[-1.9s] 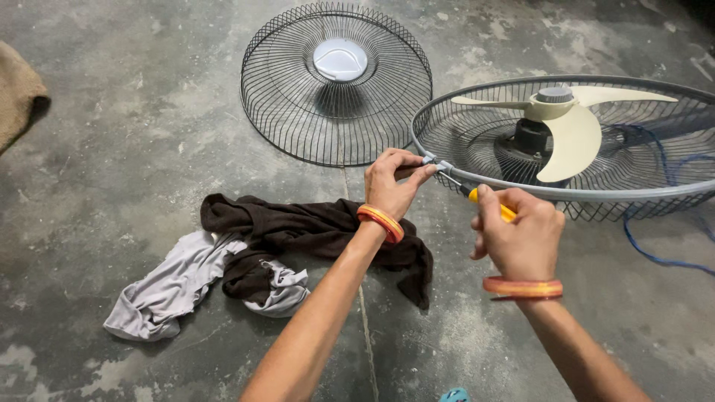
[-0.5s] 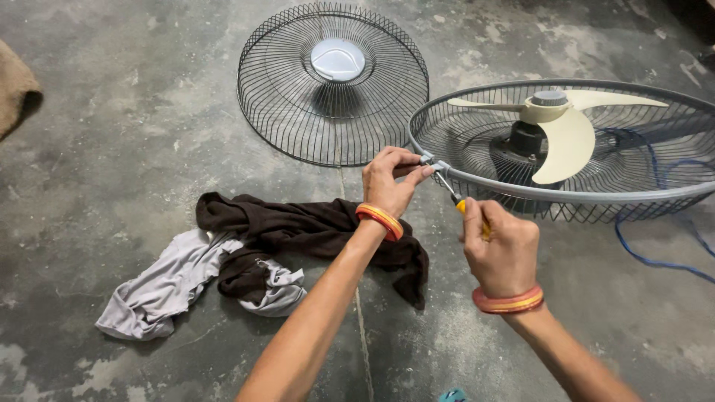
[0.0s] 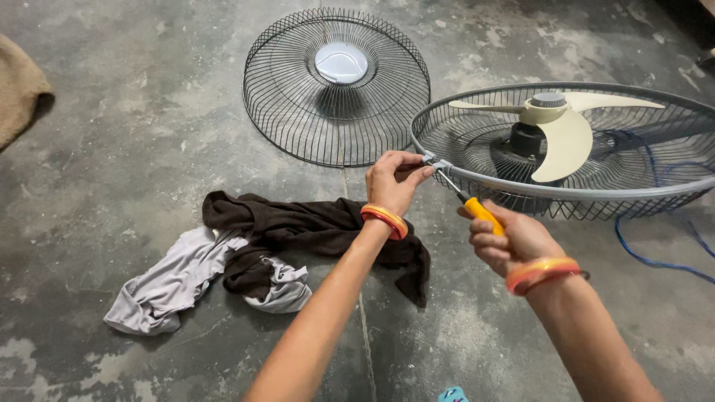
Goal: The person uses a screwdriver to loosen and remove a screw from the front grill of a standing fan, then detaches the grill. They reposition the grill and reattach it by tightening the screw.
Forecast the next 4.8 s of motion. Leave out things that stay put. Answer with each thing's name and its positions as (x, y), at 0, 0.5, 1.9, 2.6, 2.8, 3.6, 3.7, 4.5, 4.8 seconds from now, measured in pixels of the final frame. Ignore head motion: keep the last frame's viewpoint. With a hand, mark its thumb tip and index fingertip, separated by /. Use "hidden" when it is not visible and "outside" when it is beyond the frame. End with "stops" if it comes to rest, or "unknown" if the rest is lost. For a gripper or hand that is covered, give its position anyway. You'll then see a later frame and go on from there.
yellow-handled screwdriver: (470, 205) (486, 227) (469, 250) (489, 294) (489, 283) (486, 254) (486, 254) (478, 259) (475, 258)
grey plastic grill rim ring: (536, 191) (539, 193) (656, 290) (650, 292) (658, 285) (672, 286) (671, 287) (681, 298) (678, 297)
small metal screw: (431, 162) (431, 167) (480, 300) (470, 297) (471, 295) (465, 264) (465, 265) stops
left hand: (429, 169)/(422, 161) (415, 165)/(417, 159) (395, 207)/(404, 209) (445, 273)/(447, 268) (450, 280)/(451, 275) (443, 258)/(447, 250) (444, 258)/(448, 250) (450, 264)/(452, 254) (449, 264)/(450, 256)
right hand: (488, 202)/(464, 211) (504, 222)/(481, 235) (480, 247)/(472, 255) (486, 306)/(493, 289) (486, 299)/(496, 287) (476, 270)/(482, 262) (477, 271)/(484, 262) (472, 271)/(484, 260) (466, 269)/(480, 260)

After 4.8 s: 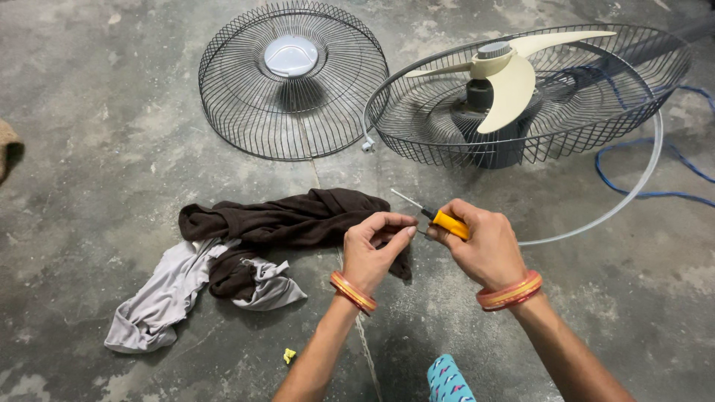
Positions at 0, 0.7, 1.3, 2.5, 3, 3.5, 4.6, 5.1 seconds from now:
yellow-handled screwdriver: (441, 220) (408, 260) (411, 253) stops
grey plastic grill rim ring: (611, 213) (504, 211) (466, 194) (445, 179) (442, 176) (333, 114) (359, 125) (349, 115)
small metal screw: (422, 232) (370, 197) (364, 163) (367, 152) (355, 153) (353, 146) (369, 166) (367, 160)
left hand: (411, 230)/(412, 222) (363, 192)/(363, 185) (356, 161)/(360, 157) (362, 150)/(363, 146) (357, 152)/(358, 148) (351, 151)/(354, 149) (364, 161)/(365, 160) (361, 161)/(364, 161)
right hand: (428, 232)/(441, 220) (409, 272)/(408, 241) (371, 174)/(369, 157) (373, 161)/(373, 147) (376, 163)/(359, 131) (367, 155)/(351, 132) (379, 173)/(376, 151) (378, 170)/(364, 144)

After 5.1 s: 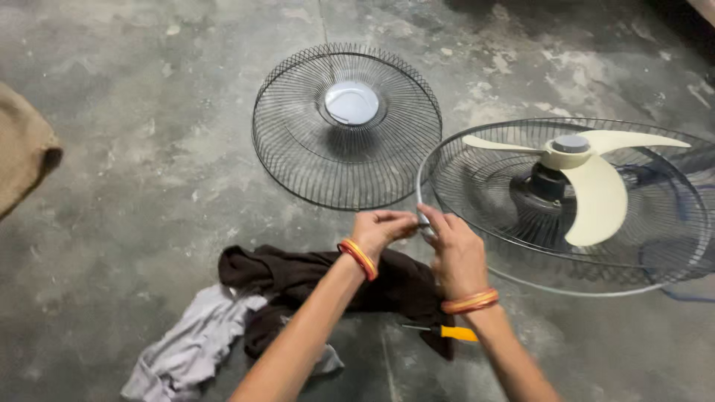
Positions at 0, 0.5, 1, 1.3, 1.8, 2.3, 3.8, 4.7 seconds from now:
small metal screw: (421, 224) (421, 214) (423, 207) (420, 205) (420, 204) (432, 213) stops
left hand: (411, 219)/(413, 217) (415, 215)/(414, 210) (416, 213)/(422, 208) (417, 204)/(422, 203) (422, 208)/(427, 205) stops
right hand: (432, 238)/(423, 210) (429, 227)/(429, 205) (434, 225)/(433, 202) stops

